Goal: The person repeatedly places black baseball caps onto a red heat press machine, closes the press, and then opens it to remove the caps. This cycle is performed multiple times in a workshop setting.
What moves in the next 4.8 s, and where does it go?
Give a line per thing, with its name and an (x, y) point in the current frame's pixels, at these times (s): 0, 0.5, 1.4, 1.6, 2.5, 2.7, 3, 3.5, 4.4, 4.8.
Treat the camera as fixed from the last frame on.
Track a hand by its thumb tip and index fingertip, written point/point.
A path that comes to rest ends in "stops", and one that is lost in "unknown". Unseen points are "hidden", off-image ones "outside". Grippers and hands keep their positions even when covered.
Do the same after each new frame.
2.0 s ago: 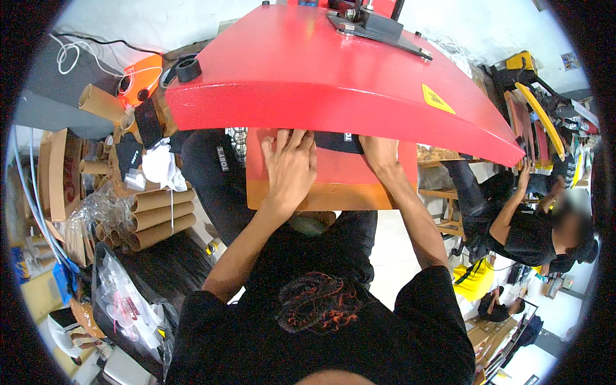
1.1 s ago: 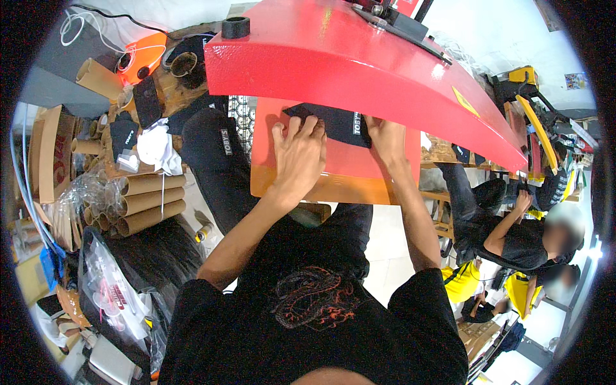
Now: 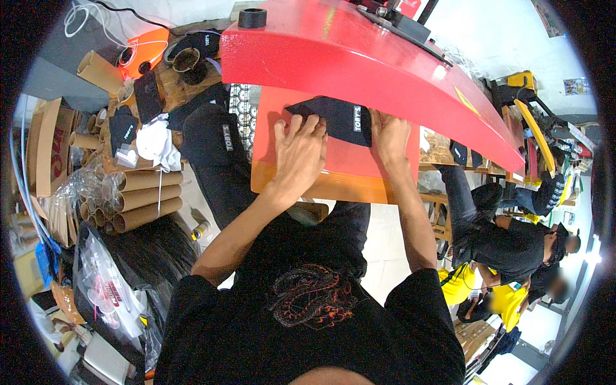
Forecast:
black fabric cap panel: (335, 118) (339, 118) (323, 200) (270, 197) (213, 131) (204, 132) stops
left hand: (324, 137)/(322, 120) (326, 131)/(325, 110) (286, 193)/(286, 177) (233, 191)/(231, 188) (216, 145)/(214, 125) (291, 132)/(295, 115) (307, 124)/(307, 116) (278, 117)/(271, 107) (284, 111)/(278, 108) (284, 109)/(279, 100)
right hand: (373, 107)/(377, 101) (376, 111)/(381, 105) (338, 192)/(338, 188) (310, 163)/(309, 161) (413, 179)/(415, 174) (375, 153)/(380, 142) (370, 121)/(372, 113) (398, 158)/(393, 156) (370, 129)/(371, 127) (370, 130)/(371, 128)

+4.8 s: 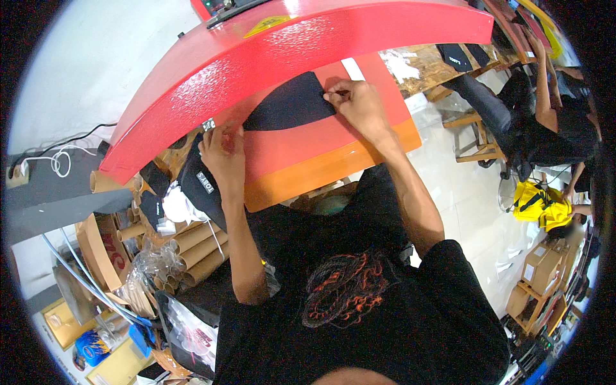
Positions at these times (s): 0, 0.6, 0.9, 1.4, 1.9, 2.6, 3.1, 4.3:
white guide strip: (354, 71) (354, 71) (354, 71) (354, 71) (354, 71) (354, 71) (354, 71) (330, 111)
TOBY'S logo transfer label: hidden hidden hidden hidden hidden hidden (306, 90) (312, 102)
left hand: (242, 130)/(234, 125) (249, 129)/(241, 123) (226, 147)/(215, 138) (277, 203)/(273, 189) (294, 198)/(297, 184) (287, 193)/(290, 179) (286, 113)/(292, 94) (294, 134)/(307, 106)
right hand: (329, 97)/(330, 94) (327, 95)/(330, 90) (374, 74)/(376, 72) (399, 73)/(403, 72) (399, 75)/(404, 71) (394, 57)/(397, 56) (307, 101)/(320, 89) (336, 116)/(333, 105)

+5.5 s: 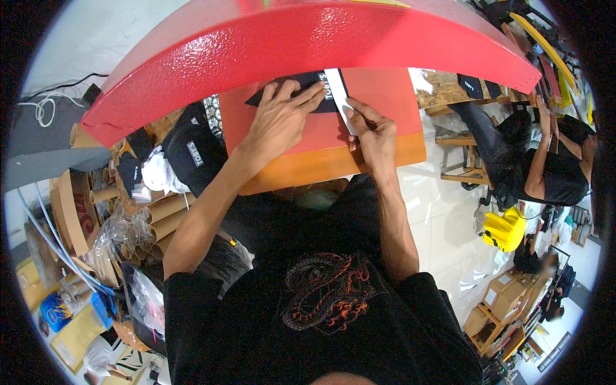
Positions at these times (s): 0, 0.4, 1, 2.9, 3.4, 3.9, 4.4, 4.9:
black fabric cap panel: (304, 90) (304, 90) (308, 90) (281, 110) stops
white guide strip: (342, 100) (341, 99) (392, 102) (394, 111) stops
red heat press lid with handle: (308, 31) (308, 31) (308, 31) hidden (362, 68) (334, 87) (324, 104) (340, 88)
left hand: (296, 115)/(320, 92) (298, 115)/(320, 92) (300, 117)/(322, 92) (174, 279)/(153, 228) (447, 136)/(421, 111) (387, 141)/(365, 143) (387, 141)/(340, 138) (396, 26)/(367, 17)
right hand: (351, 111)/(346, 102) (349, 111)/(346, 102) (401, 128)/(408, 119) unknown

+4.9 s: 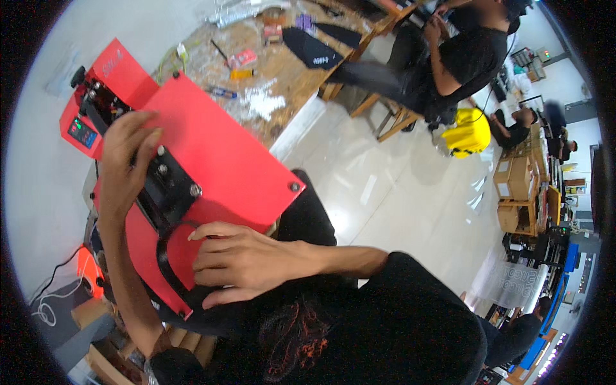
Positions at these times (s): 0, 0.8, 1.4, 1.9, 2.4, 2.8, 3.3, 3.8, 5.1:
black fabric cap panel: (132, 288) (132, 288) (132, 288) (166, 219) (170, 213) (166, 220) (169, 214) stops
red heat press lid with handle: (202, 178) (199, 176) (161, 175) (128, 175) stops
left hand: (155, 138)/(149, 136) (126, 155)/(134, 203) (94, 375)/(82, 356) (152, 234)/(150, 235) (152, 232)/(150, 235) (152, 228)/(146, 226) (155, 223)/(149, 223) (151, 222)/(146, 222) (154, 226)/(146, 227)
right hand: (210, 309)/(202, 284) (133, 332)/(151, 304) unknown

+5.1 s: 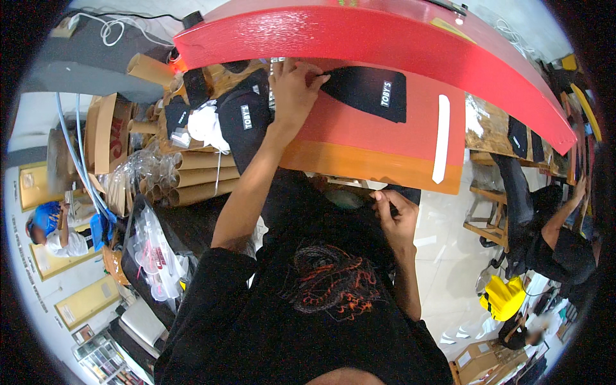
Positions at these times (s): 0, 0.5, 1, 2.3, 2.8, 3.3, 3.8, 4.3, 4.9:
black fabric cap panel: (368, 92) (372, 91) (373, 92) (244, 114) stops
TOBY'S logo transfer label: (386, 93) (389, 94) (388, 95) (254, 116) stops
left hand: (330, 80)/(320, 72) (333, 77)/(327, 75) (338, 74)/(335, 63) (218, 122)/(217, 120) (245, 107)/(240, 92) (325, 77)/(318, 71) (323, 84)/(317, 79) (323, 89)/(320, 75) (326, 92)/(325, 75)
right hand: (378, 194)/(378, 196) (382, 190)/(380, 196) (379, 190)/(377, 195) (369, 188)/(369, 193) (374, 188)/(375, 189) (408, 115)/(416, 116) (404, 117)/(411, 118) (408, 114)/(414, 112) (407, 123)/(416, 117)

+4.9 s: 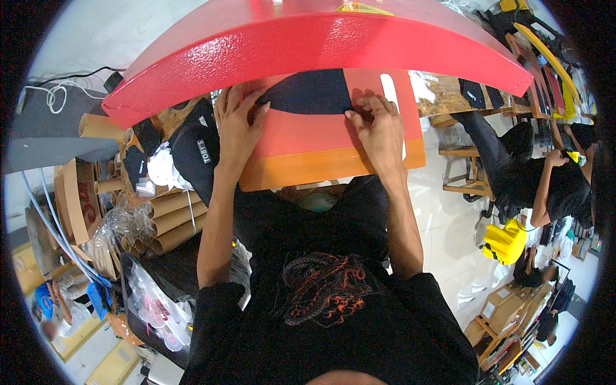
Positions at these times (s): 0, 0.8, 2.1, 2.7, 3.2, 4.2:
white guide strip: (391, 96) (391, 96) (391, 96) (392, 117) (386, 113) (343, 104)
left hand: (266, 107)/(261, 90) (252, 180)/(251, 160) (305, 109)/(317, 91) (302, 124)/(325, 99) stops
right hand: (353, 112)/(361, 104) (439, 79)/(441, 81) (326, 80)/(324, 78) (394, 113)/(406, 109) (397, 131)/(404, 124) (350, 116)/(347, 106)

